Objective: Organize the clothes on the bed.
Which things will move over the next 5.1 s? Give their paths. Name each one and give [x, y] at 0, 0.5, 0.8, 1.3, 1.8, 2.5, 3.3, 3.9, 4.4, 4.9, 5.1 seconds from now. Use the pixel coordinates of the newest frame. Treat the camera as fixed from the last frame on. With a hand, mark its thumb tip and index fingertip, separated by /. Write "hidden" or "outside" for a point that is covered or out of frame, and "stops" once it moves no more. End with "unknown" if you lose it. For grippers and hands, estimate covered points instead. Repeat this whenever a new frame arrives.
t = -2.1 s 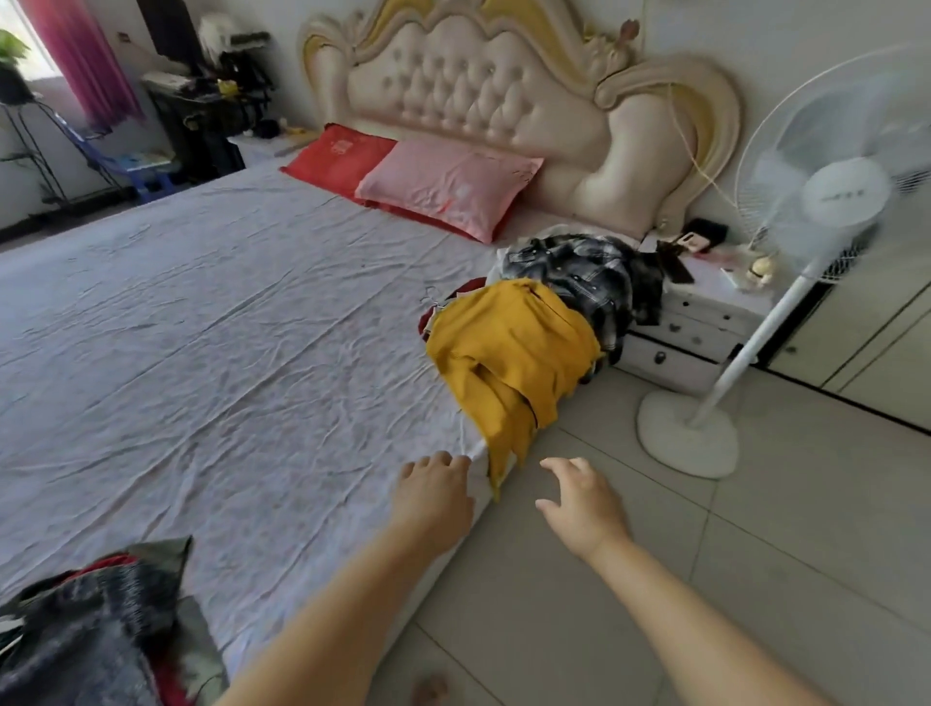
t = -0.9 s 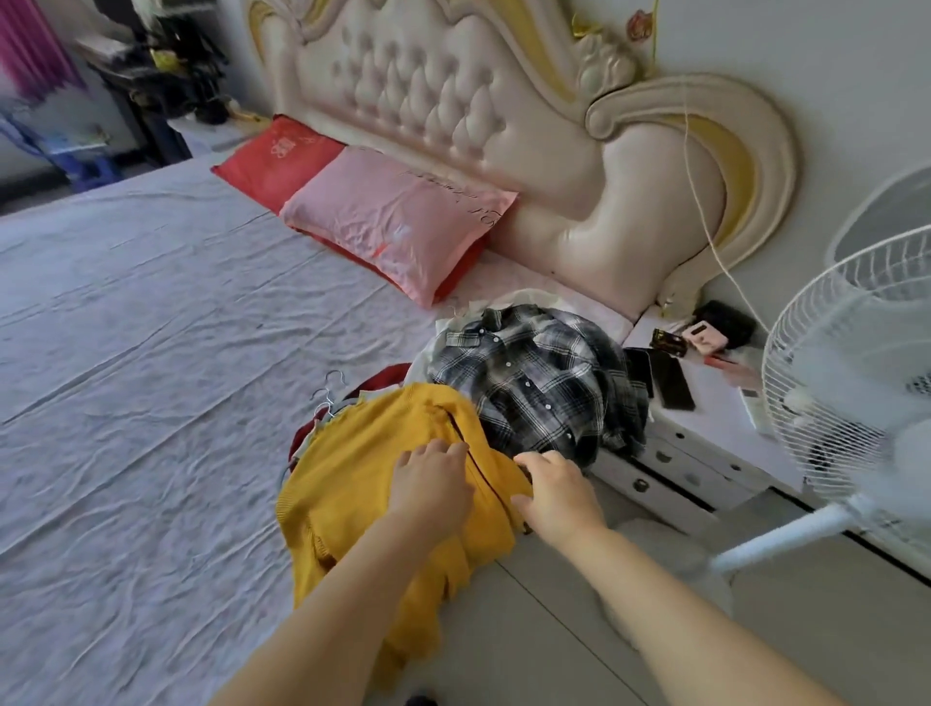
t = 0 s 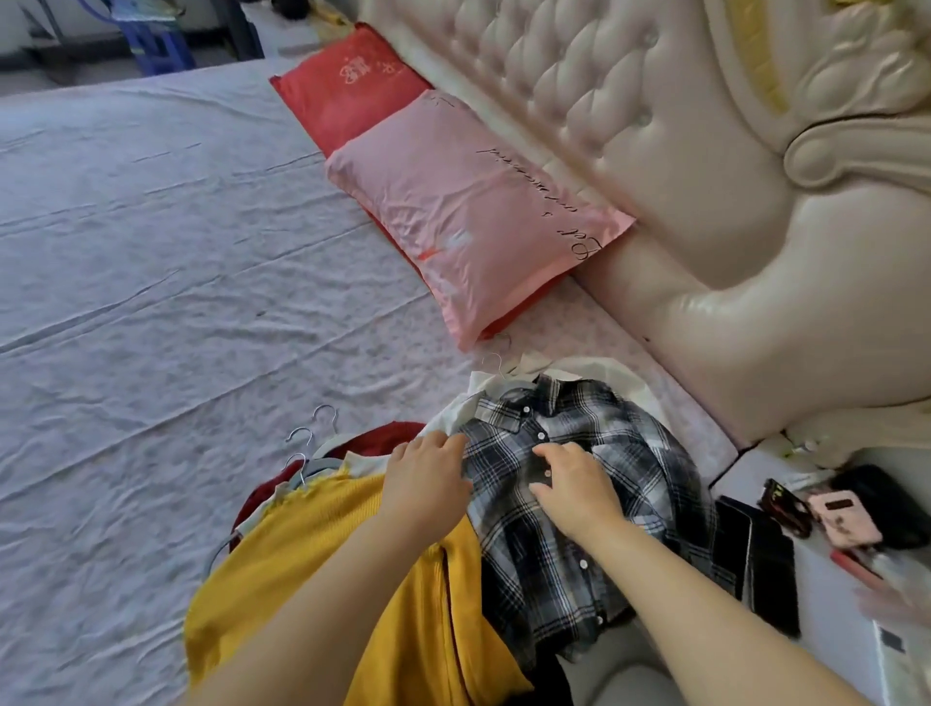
plaid shirt and white shirts on hangers: [582, 509] [582, 509] [557, 496] [548, 475] [542, 486] [556, 476] [562, 395] [413, 150] hidden outside outside
left hand: [471, 466]/[466, 425] [515, 391]/[503, 365] [516, 398]/[504, 373] [517, 395]/[508, 371] [513, 409]/[505, 387] [512, 398]/[505, 377] [433, 317]/[390, 243] unknown
right hand: [529, 475]/[533, 441] [538, 387]/[533, 370] [521, 381]/[514, 375] [514, 356]/[515, 350] [505, 371]/[521, 354] [518, 359]/[521, 353] [480, 252]/[479, 209] unknown

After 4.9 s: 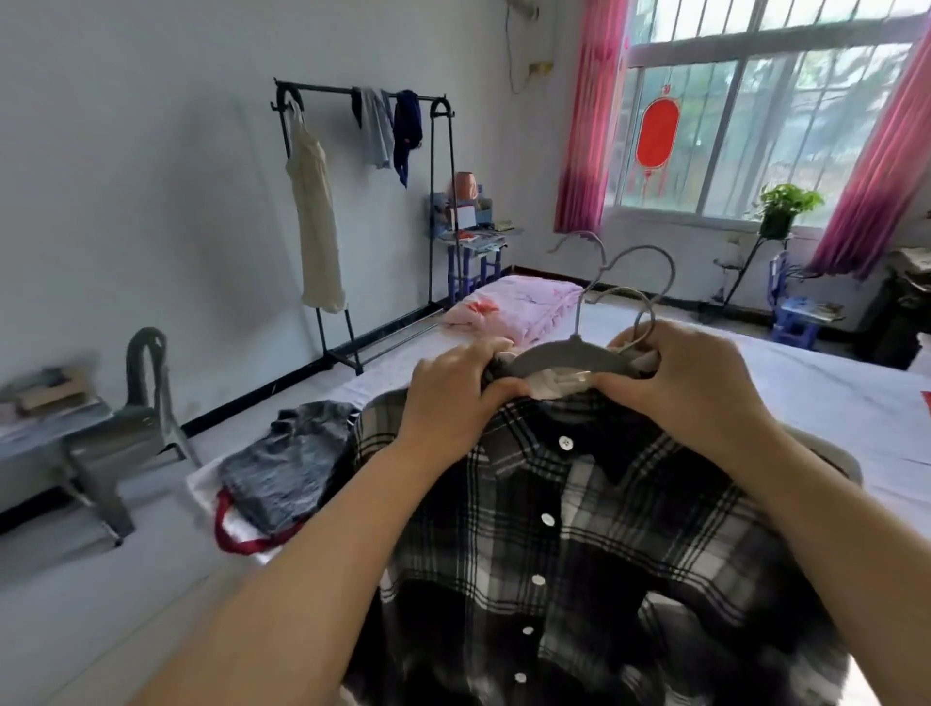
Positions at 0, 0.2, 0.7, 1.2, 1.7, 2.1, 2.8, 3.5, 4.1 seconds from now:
plaid shirt and white shirts on hangers: [582, 568] [500, 584] [424, 572] [295, 552] [239, 582] [303, 603] [440, 558] [437, 581] [437, 581]
left hand: [526, 374]/[504, 338] [429, 402]/[419, 367] [327, 409]/[335, 385] [177, 387]/[192, 354] [140, 396]/[162, 367] [241, 431]/[258, 408] [439, 402]/[442, 395] [435, 462]/[440, 449] [429, 458]/[446, 442]
right hand: [588, 377]/[608, 353] [475, 408]/[499, 385] [368, 415]/[388, 396] [184, 393]/[208, 379] [142, 412]/[151, 384] [253, 445]/[265, 421] [455, 411]/[470, 398] [443, 493]/[470, 485] [429, 487]/[463, 481]

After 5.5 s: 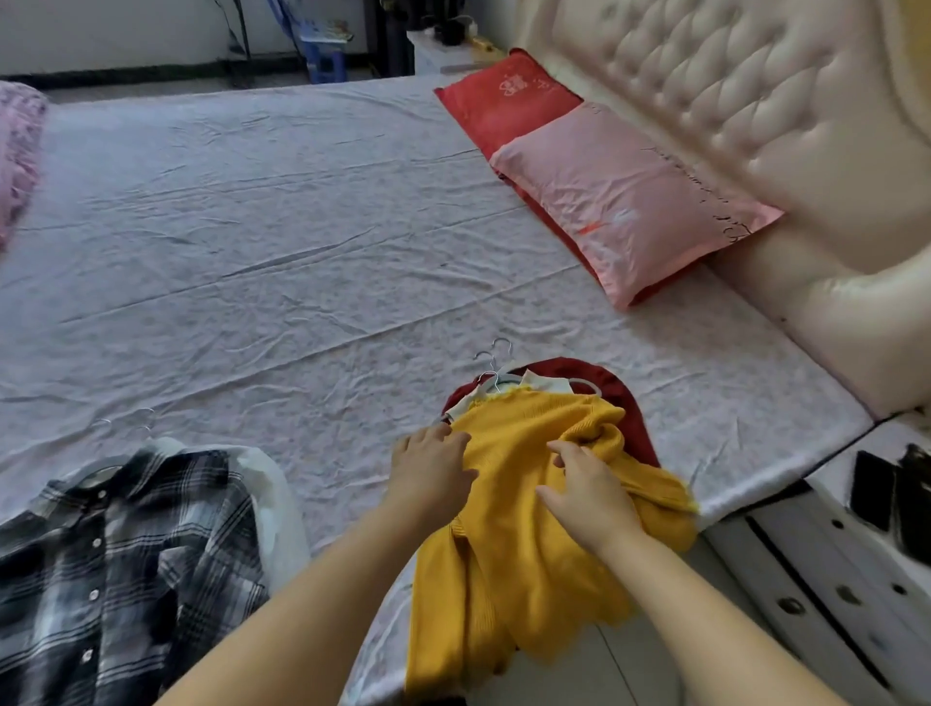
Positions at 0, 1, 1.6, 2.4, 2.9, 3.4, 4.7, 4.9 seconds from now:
yellow sweater, white and maroon tops on hangers: [531, 524] [531, 492] [533, 475] [532, 468] [538, 459] [543, 457] outside outside
left hand: [477, 462]/[468, 424] [479, 418]/[475, 402] [479, 410]/[476, 398] [479, 386]/[459, 369] [490, 381]/[471, 363] [492, 375]/[481, 361] outside outside
right hand: [533, 479]/[546, 435] [493, 383]/[499, 388] [491, 373]/[500, 373] [503, 373]/[513, 357] [513, 367]/[512, 352] [523, 356]/[520, 337] outside outside/[393, 648]

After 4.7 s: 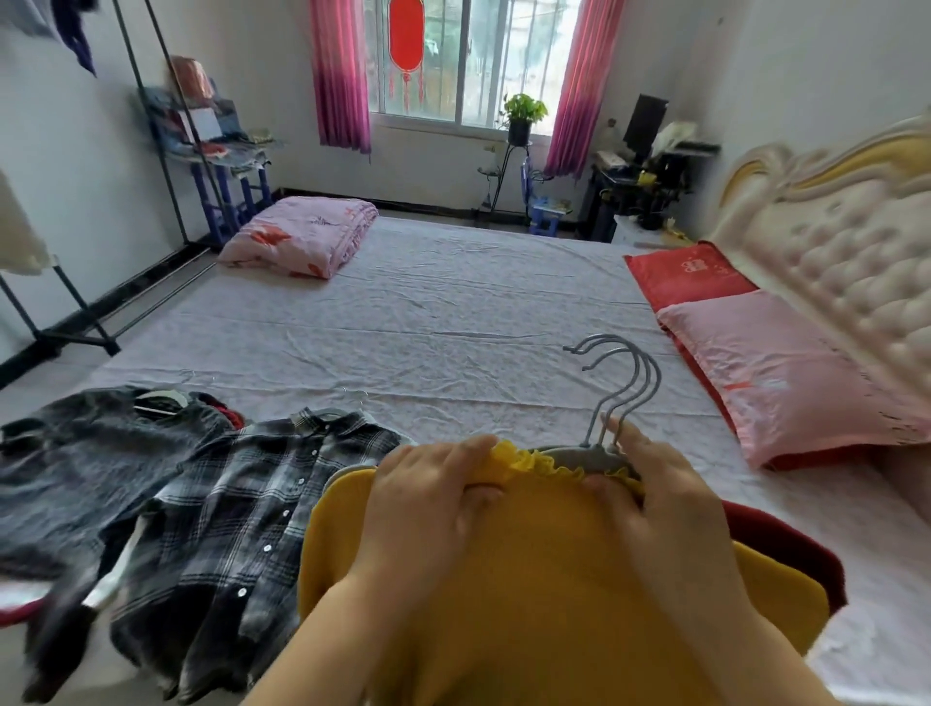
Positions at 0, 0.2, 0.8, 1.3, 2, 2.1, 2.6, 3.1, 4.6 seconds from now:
yellow sweater, white and maroon tops on hangers: [545, 604] [516, 592] [504, 500] [510, 480] [493, 512] stops
left hand: [499, 481]/[488, 437] [474, 473]/[468, 438] [478, 408]/[479, 394] [477, 396]/[465, 376] [468, 404]/[455, 383] [464, 402]/[450, 382] [326, 445]/[309, 413] [30, 532]/[6, 490] [24, 382]/[44, 366]
right hand: [582, 480]/[600, 412] [549, 471]/[566, 412] [519, 395]/[523, 369] [503, 383]/[515, 366] [492, 410]/[496, 392] [490, 409]/[494, 390] [382, 463]/[391, 427] [130, 541]/[149, 487] [76, 398]/[105, 386]

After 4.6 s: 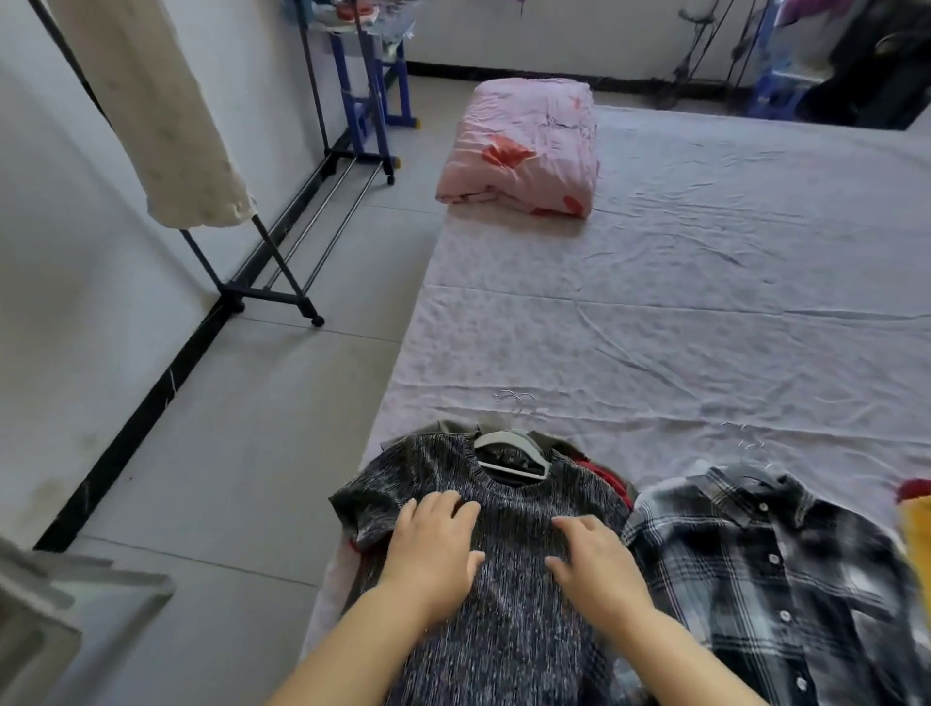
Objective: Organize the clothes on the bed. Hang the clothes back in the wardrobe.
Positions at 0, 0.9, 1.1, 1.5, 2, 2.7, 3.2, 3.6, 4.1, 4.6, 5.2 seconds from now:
gray speckled T-shirt on a white hanger: [502, 582] [504, 575] [503, 572] [493, 571] [341, 530] hidden hidden hidden hidden hidden hidden
left hand: [485, 536]/[478, 487] [493, 488]/[488, 458] [485, 483]/[482, 451] [447, 458]/[441, 415] [94, 511]/[97, 445] unknown
right hand: [543, 548]/[551, 507] [533, 442]/[529, 441] [530, 440]/[531, 432] [498, 445]/[493, 433] [264, 519]/[225, 488] unknown

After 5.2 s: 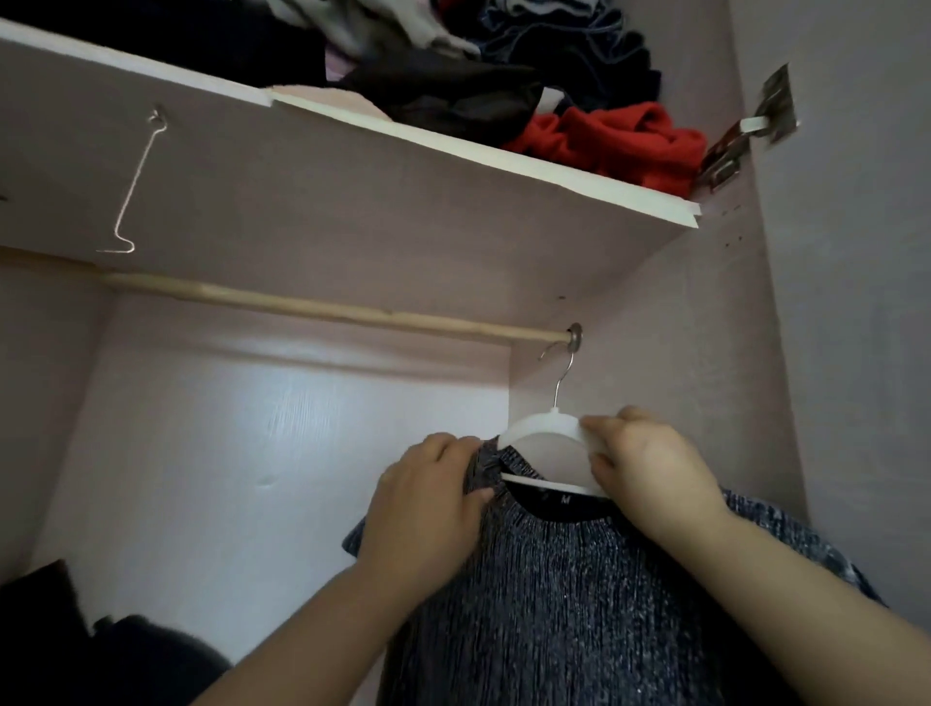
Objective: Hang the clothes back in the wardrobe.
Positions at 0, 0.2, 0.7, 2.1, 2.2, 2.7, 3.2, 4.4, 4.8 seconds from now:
gray speckled T-shirt on a white hanger: [575, 619] [574, 546] [562, 511] [577, 593] [577, 593] [577, 593] [577, 593] hidden hidden
left hand: [494, 476]/[489, 428] [482, 430]/[470, 386] [474, 400]/[464, 356] outside/[310, 682] outside unknown
right hand: [594, 450]/[581, 430] [598, 399]/[586, 392] [590, 370]/[577, 360] outside outside unknown

